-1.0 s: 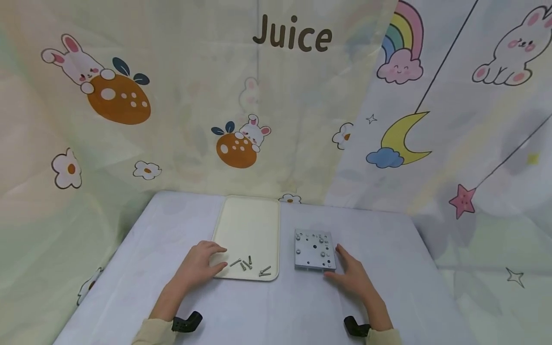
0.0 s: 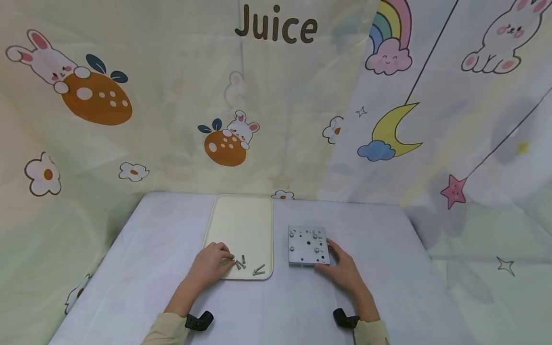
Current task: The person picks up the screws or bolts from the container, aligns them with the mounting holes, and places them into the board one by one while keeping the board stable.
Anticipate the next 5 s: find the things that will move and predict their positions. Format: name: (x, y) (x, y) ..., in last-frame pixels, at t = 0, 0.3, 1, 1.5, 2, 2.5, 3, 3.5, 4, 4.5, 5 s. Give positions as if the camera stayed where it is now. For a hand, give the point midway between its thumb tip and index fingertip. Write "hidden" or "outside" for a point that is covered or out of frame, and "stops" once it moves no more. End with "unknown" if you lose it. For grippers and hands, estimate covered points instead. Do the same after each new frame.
silver screw: (229, 260) (231, 259) (241, 251) (263, 238) (282, 227) (289, 229) (296, 230) stops
left hand: (235, 264) (234, 263) (244, 255) (266, 237) (284, 227) (292, 228) (299, 229) (300, 229) (299, 230) (293, 234) (264, 245)

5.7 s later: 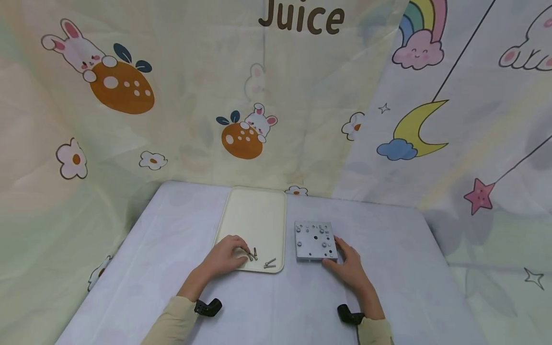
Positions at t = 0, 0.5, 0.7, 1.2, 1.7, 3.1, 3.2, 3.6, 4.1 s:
silver screw: (249, 257) (249, 256) (252, 254) (260, 244) (286, 229) (304, 223) stops
left hand: (249, 258) (253, 261) (256, 262) (263, 248) (288, 230) (307, 223) stops

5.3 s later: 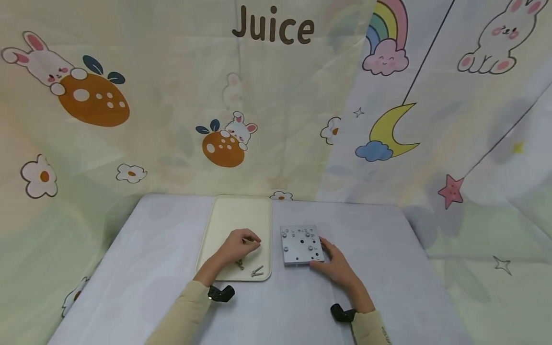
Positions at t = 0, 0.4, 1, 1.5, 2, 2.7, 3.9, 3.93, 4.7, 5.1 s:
silver screw: (243, 259) (243, 259) (243, 259) (246, 258) (248, 251) (275, 232) (302, 228) stops
left hand: (261, 244) (248, 255) (246, 258) (248, 264) (250, 255) (277, 232) (305, 227) stops

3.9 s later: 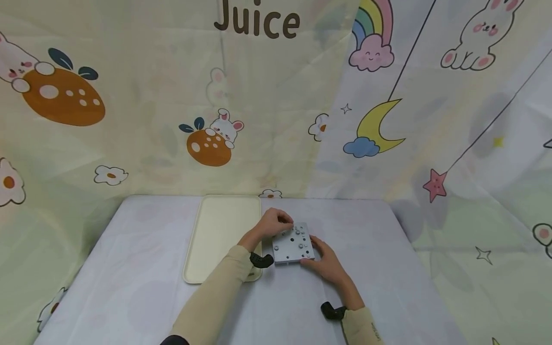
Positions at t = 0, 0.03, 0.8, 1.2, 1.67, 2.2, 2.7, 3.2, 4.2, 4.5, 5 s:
silver screw: (223, 275) (223, 275) (223, 275) (223, 275) (223, 275) (223, 275) (223, 275) (223, 275) (223, 274) (224, 272) (239, 258)
left hand: (295, 225) (295, 225) (294, 227) (294, 227) (290, 225) (276, 230) (260, 249) (239, 266) (232, 275) (231, 275) (244, 262)

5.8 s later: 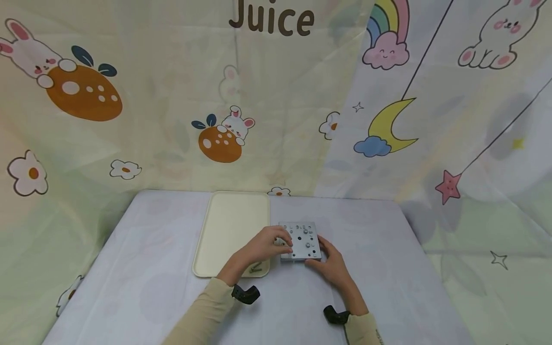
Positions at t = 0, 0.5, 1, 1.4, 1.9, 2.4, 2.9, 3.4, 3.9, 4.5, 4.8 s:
left hand: (294, 251) (300, 252) (300, 253) (300, 254) (285, 251) (253, 267) (250, 271) (255, 269) (254, 266) (252, 267) (253, 262)

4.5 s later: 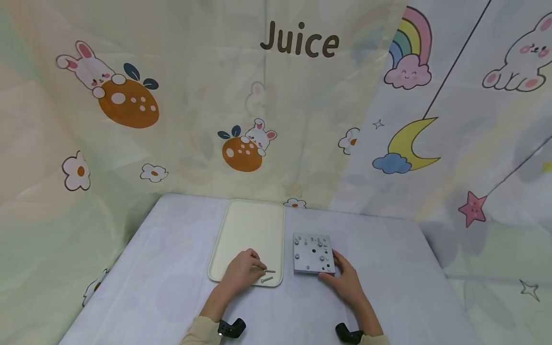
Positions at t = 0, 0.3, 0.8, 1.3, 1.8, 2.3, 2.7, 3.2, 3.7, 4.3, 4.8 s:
silver screw: (270, 271) (268, 267) (281, 259) (302, 254) (317, 258) (323, 260) (325, 263) stops
left hand: (267, 274) (267, 268) (285, 258) (306, 257) (321, 257) (327, 261) (329, 264) (329, 266) (312, 263) (271, 269) (263, 279)

